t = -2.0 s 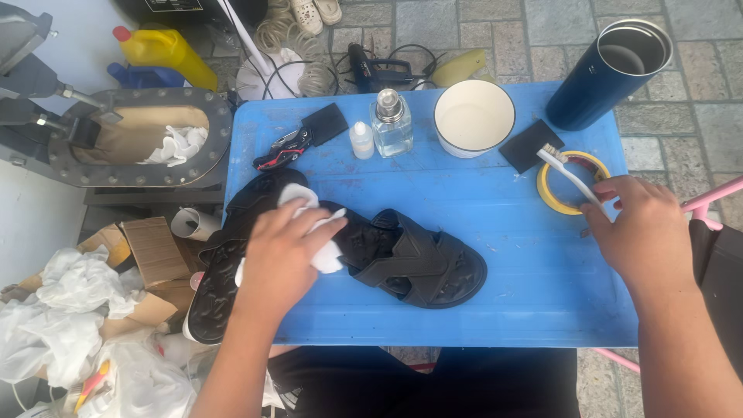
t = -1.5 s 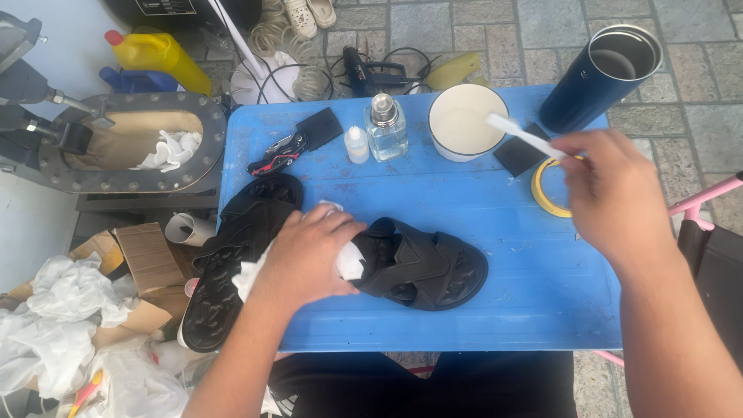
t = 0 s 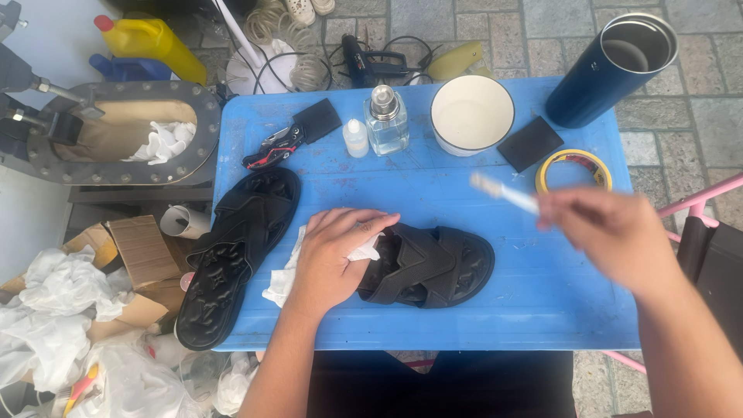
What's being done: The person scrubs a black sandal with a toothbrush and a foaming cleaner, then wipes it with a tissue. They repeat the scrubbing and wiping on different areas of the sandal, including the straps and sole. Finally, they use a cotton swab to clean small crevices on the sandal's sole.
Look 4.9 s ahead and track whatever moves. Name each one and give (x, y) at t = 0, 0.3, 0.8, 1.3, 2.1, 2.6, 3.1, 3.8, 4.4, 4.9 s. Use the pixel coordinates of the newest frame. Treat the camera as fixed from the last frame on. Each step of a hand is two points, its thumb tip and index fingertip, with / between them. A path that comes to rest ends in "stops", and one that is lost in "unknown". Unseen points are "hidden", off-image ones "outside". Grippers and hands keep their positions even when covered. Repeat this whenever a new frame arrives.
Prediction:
white toothbrush: (519, 200) (507, 273) (491, 259) (508, 250) (503, 249) (490, 240) (484, 296) (473, 300) (515, 275) (479, 289)
right hand: (551, 210)/(541, 203) (532, 294)/(524, 275) (532, 272)/(512, 256) (535, 266)/(519, 252) (528, 272)/(524, 256) (515, 262)/(508, 248) (514, 311)/(505, 294) (494, 318)/(488, 298) (530, 309)/(529, 291) (500, 303)/(494, 286)

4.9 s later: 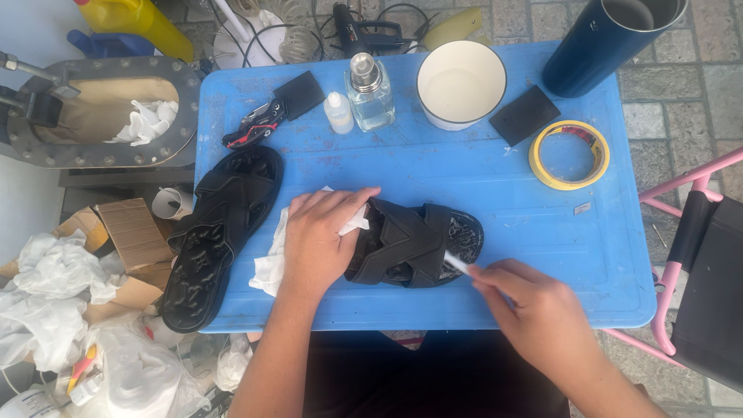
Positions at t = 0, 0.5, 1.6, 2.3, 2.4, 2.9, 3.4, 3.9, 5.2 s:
black cross-strap sandal: (385, 244) (393, 243) (396, 237) (401, 235) (402, 232) stops
white toothbrush: (467, 268) (522, 246) (492, 267) (465, 272) (443, 274) (407, 281) (418, 276) (482, 257) (454, 265)
white tissue: (282, 246) (290, 255) (293, 263) (290, 267) (290, 264) (293, 265) (292, 268) (337, 290) (339, 288)
left hand: (350, 224)/(376, 190) (361, 216)/(363, 202) (370, 214)/(356, 200) (389, 272)/(374, 264) (391, 271)/(376, 264) (396, 268)/(382, 258) (394, 268)/(379, 259) stops
right hand: (488, 283)/(483, 265) (563, 258)/(546, 244) (531, 274)/(517, 264) (495, 279)/(483, 267) (481, 284)/(465, 271) (454, 294)/(429, 276) (459, 285)/(437, 269) (523, 267)/(501, 254) (494, 274)/(472, 259)

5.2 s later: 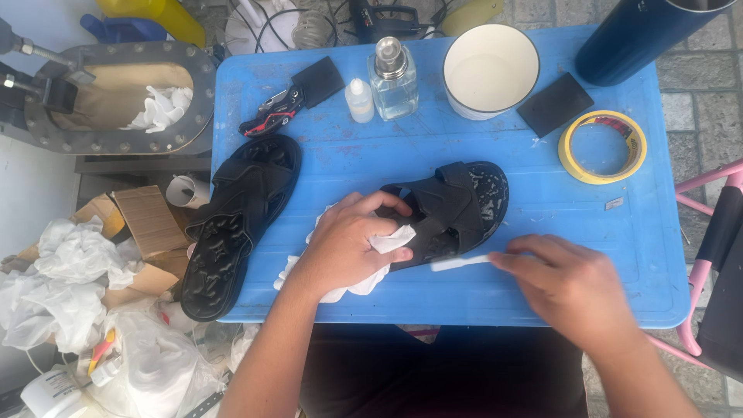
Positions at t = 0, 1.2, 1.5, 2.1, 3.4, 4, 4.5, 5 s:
black cross-strap sandal: (423, 221) (420, 223) (420, 229) (413, 239) (413, 233) stops
white toothbrush: (474, 260) (463, 273) (554, 231) (525, 207) (548, 201) (512, 206) (494, 233) (527, 217)
white tissue: (354, 281) (354, 284) (375, 261) (363, 259) (354, 240) stops
left hand: (408, 259)/(392, 251) (405, 267)/(397, 253) (400, 284)/(388, 261) (388, 302)/(369, 244) (370, 252)/(360, 239) (367, 250)/(364, 236) (367, 247)/(359, 218) (368, 248)/(361, 224)
right hand: (514, 271)/(493, 255) (492, 285)/(484, 272) (585, 245)/(585, 230) (561, 213)/(552, 197) (591, 211)/(576, 195) (523, 215)/(510, 201) (536, 241)/(511, 229) (556, 227)/(527, 217)

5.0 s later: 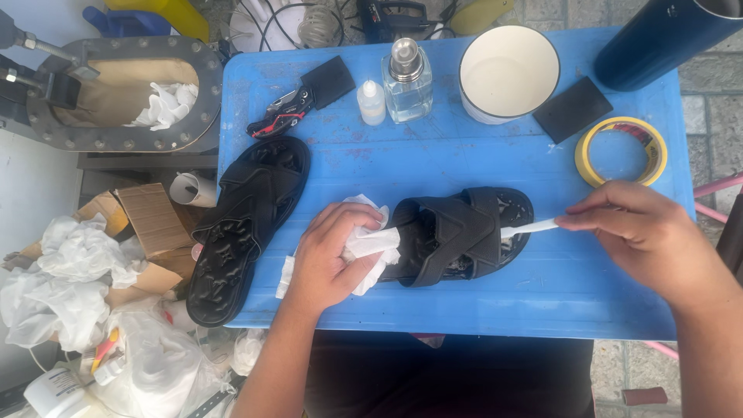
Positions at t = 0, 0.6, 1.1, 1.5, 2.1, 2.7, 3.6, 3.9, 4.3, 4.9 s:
black cross-strap sandal: (430, 240) (434, 239) (429, 239) (424, 236) (429, 245) (438, 263) (436, 266) (438, 266) (438, 278) (436, 274)
white toothbrush: (541, 225) (547, 233) (547, 229) (553, 206) (557, 202) (593, 212) (580, 232) (535, 235) (457, 249) (488, 239)
white tissue: (367, 244) (370, 243) (375, 244) (355, 228) (367, 250) (369, 269) (371, 273) stops
left hand: (378, 253)/(372, 228) (381, 253)/(375, 231) (390, 260)/(384, 214) (382, 236)/(377, 212) (394, 300)/(375, 215) (358, 264)/(378, 231) (356, 264)/(379, 233) (350, 266)/(380, 233) (356, 266)/(381, 236) (360, 269)/(379, 238)
right hand: (570, 236)/(542, 225) (597, 242)/(569, 231) (593, 242)/(571, 230) (611, 223)/(595, 215) (591, 223)/(587, 208) (646, 221)/(640, 205) (661, 247)/(622, 218) (610, 251)/(570, 234) (541, 277)/(503, 250) (586, 265)/(542, 237)

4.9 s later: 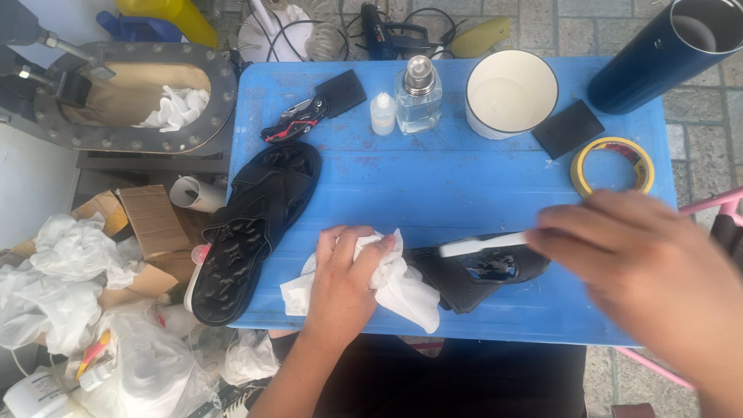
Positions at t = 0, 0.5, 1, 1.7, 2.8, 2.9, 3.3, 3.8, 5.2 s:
black cross-strap sandal: (447, 276) (446, 271) (450, 270) (450, 263) (436, 245) (434, 243) (439, 243) (444, 239) (444, 239)
white toothbrush: (499, 242) (528, 236) (574, 228) (566, 222) (585, 235) (545, 235) (519, 249) (582, 243) (617, 299)
white tissue: (385, 279) (387, 279) (390, 277) (389, 273) (369, 254) (367, 251) (366, 244) (362, 263) outside
left hand: (371, 273)/(391, 241) (364, 269)/(390, 240) (362, 268)/(390, 240) (372, 263)/(392, 233) (365, 259)/(370, 232) (367, 261)/(371, 232) (372, 256)/(376, 214) (360, 267)/(349, 235) (573, 305)/(577, 285)
right hand: (593, 265)/(552, 239) (611, 252)/(571, 232) (647, 226)/(616, 211) (634, 226)/(609, 214) (619, 249)/(609, 231) (594, 268)/(574, 247) (561, 265)/(533, 248) (620, 262)/(612, 254) (737, 349)/outside

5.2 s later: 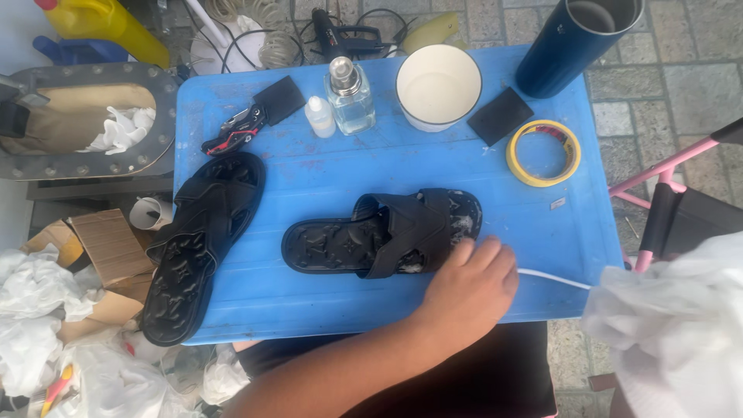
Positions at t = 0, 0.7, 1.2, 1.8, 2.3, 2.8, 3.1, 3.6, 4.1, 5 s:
white toothbrush: (546, 276) (571, 165) (543, 158) stops
white tissue: (673, 319) (495, 261) (467, 248) (460, 242) (463, 241) (457, 251) (460, 247) (478, 234) (453, 236) (451, 234)
left hand: (506, 286)/(509, 267) (537, 142)/(546, 125) (315, 221)/(309, 197) (325, 229)/(317, 216) (324, 226)/(318, 216) (323, 224)/(320, 218) (319, 219)/(318, 217) (321, 221)/(320, 219) (326, 225)/(325, 216) (383, 244)/(389, 244)
right hand: (653, 312)/(699, 288) (511, 253)/(519, 216) (475, 276)/(454, 218) (455, 228)/(483, 225) (482, 261)/(459, 232) (462, 265)/(438, 239) (463, 256)/(440, 261) (497, 262)/(475, 232) (457, 253)/(466, 232) (455, 250)/(454, 238)

